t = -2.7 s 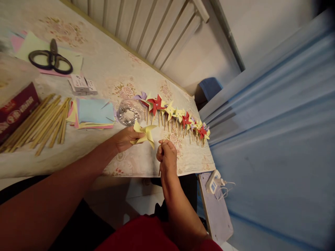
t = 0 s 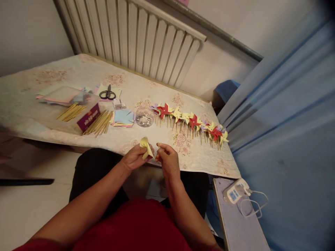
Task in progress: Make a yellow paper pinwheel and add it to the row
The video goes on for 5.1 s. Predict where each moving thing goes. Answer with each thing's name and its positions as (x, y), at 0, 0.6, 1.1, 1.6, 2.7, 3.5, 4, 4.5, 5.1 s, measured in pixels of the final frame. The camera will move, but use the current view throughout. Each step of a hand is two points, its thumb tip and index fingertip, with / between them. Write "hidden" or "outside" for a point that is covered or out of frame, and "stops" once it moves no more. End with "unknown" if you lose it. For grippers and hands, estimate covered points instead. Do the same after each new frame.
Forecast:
yellow paper pinwheel head: (147, 148) (144, 157) (140, 157) stops
left hand: (149, 149)/(145, 149) (145, 155)/(141, 154) (142, 153)/(138, 153) (142, 153)/(137, 153) (142, 153)/(137, 154) (141, 152)/(138, 153) (144, 152)/(137, 153) (142, 153)/(138, 153) (141, 153)/(138, 154)
right hand: (158, 150)/(157, 145) (149, 156)/(150, 155) (144, 158)/(146, 157) (142, 158)/(146, 158) (141, 157)/(145, 158) (141, 156)/(145, 157) (141, 157)/(145, 157) (144, 154)/(146, 155) (144, 156)/(145, 156)

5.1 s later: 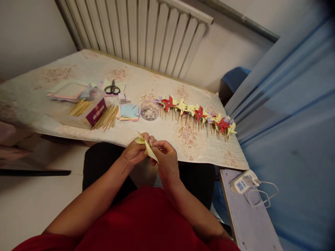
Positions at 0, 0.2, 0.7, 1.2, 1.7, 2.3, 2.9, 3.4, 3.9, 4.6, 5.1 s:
yellow paper pinwheel head: (148, 146) (148, 147) (148, 147) (147, 147) (148, 147) (148, 147) (149, 147) (149, 147) (151, 145) (151, 138) (152, 136)
left hand: (148, 143)/(145, 145) (149, 143)/(145, 144) (148, 144)/(145, 145) (149, 145)/(144, 145) (149, 145)/(145, 144) (149, 144)/(145, 145) (150, 144)/(146, 144) (151, 145)/(146, 144) (153, 143)/(151, 142) (155, 139)/(153, 137) (155, 137)/(153, 134)
right hand: (150, 146)/(152, 146) (151, 146)/(153, 147) (150, 146)/(152, 147) (150, 146)/(152, 148) (150, 146)/(152, 147) (150, 146)/(152, 147) (150, 145)/(151, 147) (150, 146)/(151, 147) (152, 145)/(153, 147) (155, 149)/(156, 148) (157, 153)/(158, 155)

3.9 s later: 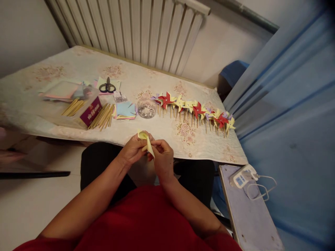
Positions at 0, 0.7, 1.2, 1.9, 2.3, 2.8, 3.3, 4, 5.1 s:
yellow paper pinwheel head: (148, 144) (148, 137) (149, 134) (149, 137) (152, 138) (163, 124) (169, 117) stops
thin wooden stick: hidden (153, 151) (154, 149) (154, 152) (156, 151) (165, 137) (169, 128) stops
left hand: (150, 142)/(148, 141) (152, 137)/(150, 135) (152, 135)/(150, 133) (152, 137)/(149, 135) (155, 138)/(152, 136) (154, 121)/(158, 127) (160, 118)/(160, 123) (162, 124)/(161, 122) (162, 123)/(160, 123)
right hand: (149, 144)/(150, 145) (153, 148)/(154, 146) (155, 152)/(156, 153) (155, 156)/(157, 158) (159, 157)/(158, 160) (167, 142)/(166, 145) (171, 132)/(169, 134) stops

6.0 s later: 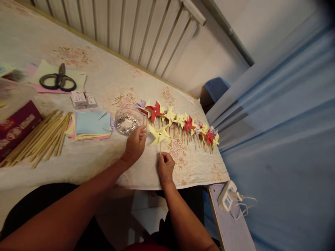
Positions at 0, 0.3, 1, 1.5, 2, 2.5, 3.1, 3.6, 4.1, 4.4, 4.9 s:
left hand: (146, 135)/(146, 128) (144, 136)/(150, 130) (148, 138)/(149, 136) (149, 144)/(151, 138) (145, 143)/(149, 138) (151, 149)/(154, 143) (150, 146)/(151, 146) stops

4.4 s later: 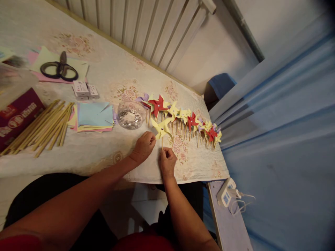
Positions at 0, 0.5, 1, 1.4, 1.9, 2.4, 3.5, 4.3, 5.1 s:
left hand: (152, 140)/(153, 142) (152, 140)/(152, 142) (154, 138)/(152, 137) (144, 128)/(145, 118) (146, 129)/(150, 126) (146, 130)/(148, 131) (149, 137)/(149, 137) (150, 138)/(148, 138) (150, 138)/(148, 140)

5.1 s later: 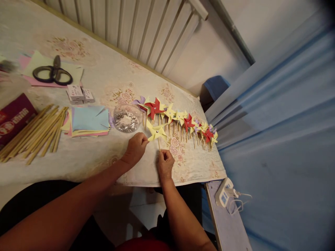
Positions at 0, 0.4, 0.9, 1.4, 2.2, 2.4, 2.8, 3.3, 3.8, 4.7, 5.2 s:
left hand: (147, 141)/(145, 143) (148, 144)/(148, 141) (154, 149)/(154, 146) (147, 140)/(147, 142) (138, 137)/(142, 128) (139, 138)/(143, 129) (139, 138)/(143, 132) (143, 140)/(145, 137) (144, 140)/(144, 138) stops

